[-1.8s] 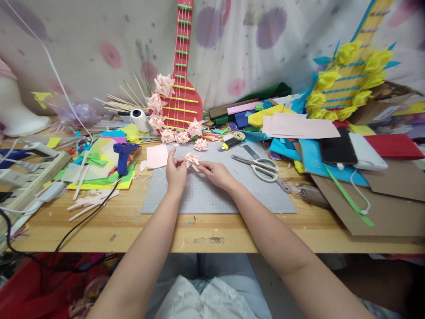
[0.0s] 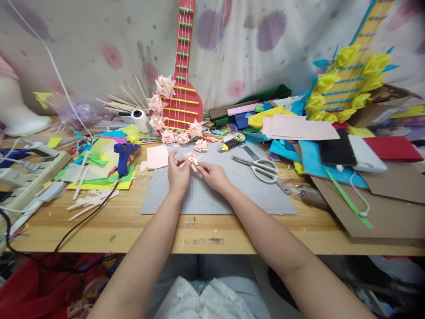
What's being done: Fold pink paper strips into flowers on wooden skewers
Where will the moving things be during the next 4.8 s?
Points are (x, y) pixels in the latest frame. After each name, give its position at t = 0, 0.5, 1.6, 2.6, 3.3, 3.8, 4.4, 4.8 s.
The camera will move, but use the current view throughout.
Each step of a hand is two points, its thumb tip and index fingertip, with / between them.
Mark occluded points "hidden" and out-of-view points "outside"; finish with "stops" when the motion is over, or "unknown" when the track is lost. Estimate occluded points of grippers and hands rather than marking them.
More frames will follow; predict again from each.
pink paper flower: (191, 160) (191, 162) (189, 162) (200, 161) stops
thin wooden skewer: (199, 166) (199, 166) (203, 162) (210, 157) (202, 161) stops
left hand: (189, 162)/(177, 151) (185, 163)/(177, 159) (184, 163)/(177, 156) (192, 163)/(189, 158) (196, 164)/(191, 155) stops
right hand: (197, 168)/(193, 164) (197, 168)/(191, 166) (202, 165)/(203, 165) (204, 163)/(210, 167) (201, 165)/(197, 158) stops

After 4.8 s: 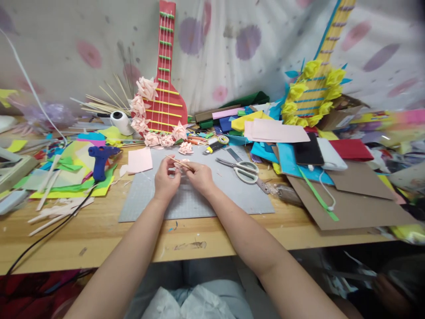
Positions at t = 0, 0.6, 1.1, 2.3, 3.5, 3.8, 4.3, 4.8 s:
right hand: (185, 168)/(179, 163) (186, 168)/(181, 162) (185, 167)/(180, 162) (186, 167)/(181, 162) (187, 169)/(181, 165) (187, 168)/(181, 166) (186, 167)/(182, 167) (185, 168)/(185, 174)

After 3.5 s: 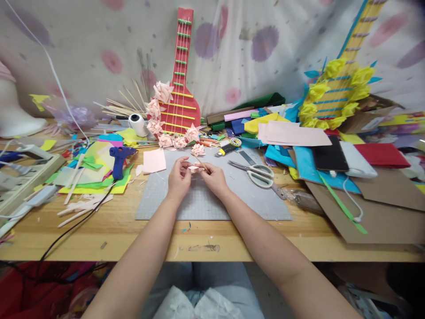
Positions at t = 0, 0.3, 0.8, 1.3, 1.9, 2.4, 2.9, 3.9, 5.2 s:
pink paper flower: (194, 168) (194, 168) (195, 168) (193, 170) (191, 168) (196, 162) (194, 160) (197, 160) (186, 161)
thin wooden skewer: (203, 165) (201, 163) (203, 165) (201, 166) (200, 165) (205, 164) (206, 161) hidden (187, 173)
left hand: (189, 170)/(189, 158) (189, 169)/(187, 158) (190, 168)/(185, 155) (186, 168)/(186, 155) (184, 165)/(179, 156) (189, 169)/(186, 160) (185, 171)/(183, 165) (194, 166)/(190, 165) (182, 163)/(182, 163)
right hand: (199, 170)/(194, 166) (199, 169)/(194, 166) (199, 168)/(195, 168) (198, 169)/(198, 175) (196, 171)/(196, 173) (200, 166)/(199, 168) (201, 165)/(204, 163) (203, 170)/(203, 172) (189, 176)/(194, 180)

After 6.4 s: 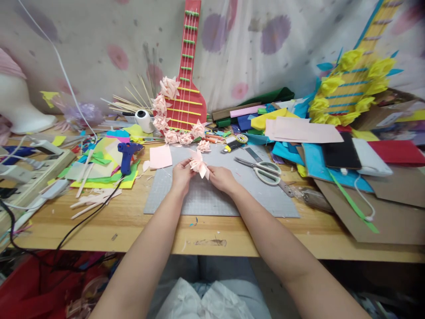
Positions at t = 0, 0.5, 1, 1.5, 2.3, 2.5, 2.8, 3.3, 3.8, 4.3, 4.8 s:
pink paper flower: (198, 164) (204, 157) (206, 157) (201, 153) (194, 153) (196, 152) (196, 154) (194, 157) stops
thin wooden skewer: hidden hidden (212, 178) (210, 177) (203, 165) stops
left hand: (199, 163)/(196, 160) (199, 163)/(199, 162) (201, 162)/(198, 162) (197, 160)/(192, 163) (192, 158)/(188, 162) (192, 161)/(188, 161) (193, 163)/(189, 160) (189, 163)/(189, 161) stops
right hand: (204, 169)/(205, 175) (203, 164)/(206, 158) (209, 160)/(210, 158) (206, 164)/(207, 162) (202, 169)/(204, 174) (204, 167)/(205, 173) (204, 166)/(204, 173) (203, 168)/(208, 171) (203, 167)/(206, 174) (203, 167)/(206, 170) (203, 167)/(203, 177)

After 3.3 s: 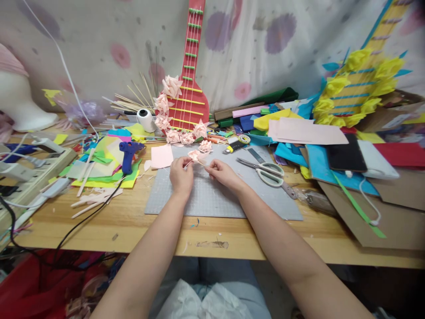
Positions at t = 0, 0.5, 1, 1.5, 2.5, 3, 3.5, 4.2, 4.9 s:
right hand: (205, 169)/(210, 171) (205, 167)/(208, 174) (205, 167)/(208, 171) (205, 167)/(205, 177) (204, 163)/(215, 175) (204, 164)/(216, 176) (200, 166)/(210, 180) (202, 167)/(202, 171) (203, 165)/(201, 163)

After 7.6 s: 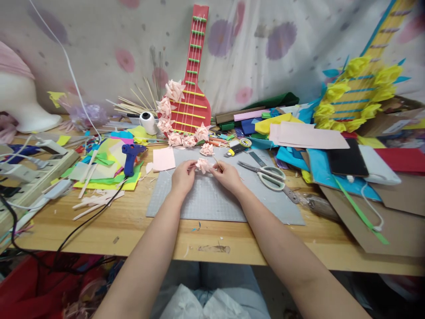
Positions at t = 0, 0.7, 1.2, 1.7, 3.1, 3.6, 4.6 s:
left hand: (193, 167)/(196, 162) (202, 171)/(200, 162) (199, 170)/(199, 162) (197, 172)/(198, 163) (202, 169)/(203, 160) (200, 168)/(204, 161) (200, 170)/(206, 161)

